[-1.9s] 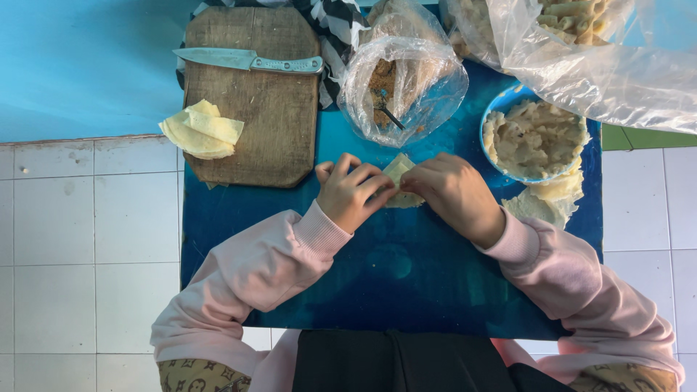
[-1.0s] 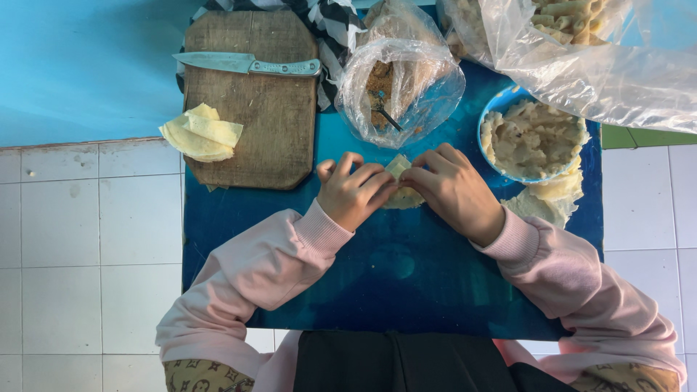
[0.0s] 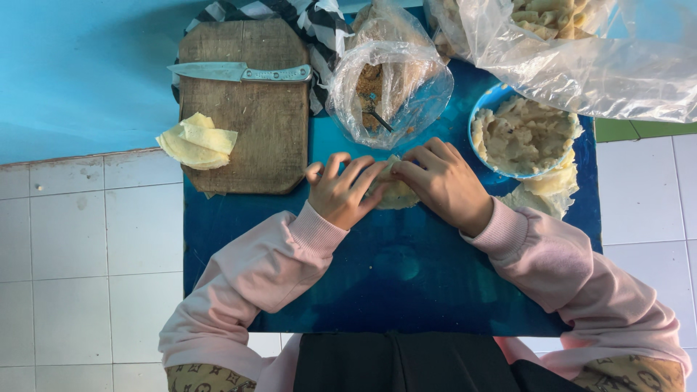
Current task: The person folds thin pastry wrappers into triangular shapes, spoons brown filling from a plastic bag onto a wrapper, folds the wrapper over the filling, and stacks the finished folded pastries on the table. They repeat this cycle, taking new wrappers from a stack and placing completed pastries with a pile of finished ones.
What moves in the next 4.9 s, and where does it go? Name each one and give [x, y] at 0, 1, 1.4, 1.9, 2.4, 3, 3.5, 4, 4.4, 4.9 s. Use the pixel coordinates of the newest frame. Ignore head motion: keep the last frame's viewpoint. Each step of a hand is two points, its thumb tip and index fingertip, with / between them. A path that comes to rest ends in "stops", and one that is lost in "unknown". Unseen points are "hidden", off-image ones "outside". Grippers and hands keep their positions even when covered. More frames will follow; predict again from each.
thin pastry wrapper: [391, 166] [389, 157] [398, 154] [599, 35] hidden hidden hidden hidden hidden hidden
small metal spoon: [379, 119] [379, 119] [379, 119] [379, 119] [379, 119] [392, 89] [388, 87] [390, 87] [386, 97] [397, 93]
left hand: [383, 181]/[380, 170] [365, 180]/[380, 168] [364, 177]/[381, 166] [379, 198]/[375, 177] [376, 190]/[372, 175] [374, 184]/[373, 185] [381, 189]/[382, 183] [382, 194]/[381, 190] stops
right hand: [402, 183]/[398, 172] [405, 166]/[395, 147] [406, 159]/[411, 152] [592, 32]/[588, 17] [490, 101]/[492, 93] [412, 107]/[398, 84] [402, 98]/[395, 85] [404, 87]/[400, 77] [390, 104]/[389, 95] [412, 91]/[407, 85]

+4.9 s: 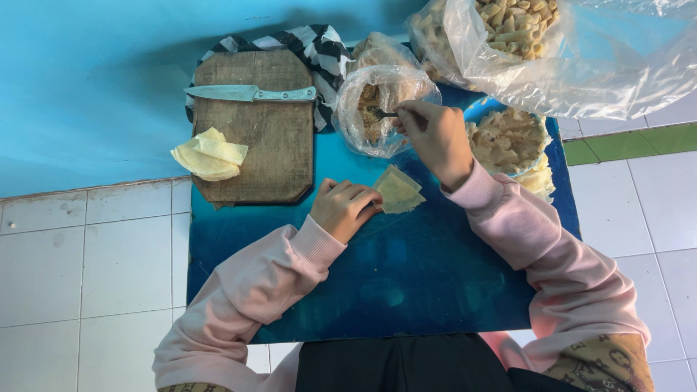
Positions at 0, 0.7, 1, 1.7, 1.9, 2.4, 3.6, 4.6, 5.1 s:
small metal spoon: [390, 114] [411, 190] [406, 196] [407, 198] [418, 160] [381, 124] stops
left hand: [380, 209]/[374, 202] [383, 204]/[371, 202] [383, 204]/[370, 201] [381, 205]/[371, 203] [383, 204]/[372, 200] [386, 207]/[388, 187] [380, 224]/[389, 208] [387, 233]/[385, 209] [386, 207]/[382, 203]
right hand: [403, 112]/[398, 108] [433, 194]/[427, 185] [428, 206]/[423, 194] [431, 210]/[424, 198] [442, 174]/[442, 168] [402, 161]/[403, 142] [407, 214]/[400, 200] [417, 222]/[402, 207] [405, 205]/[404, 195]

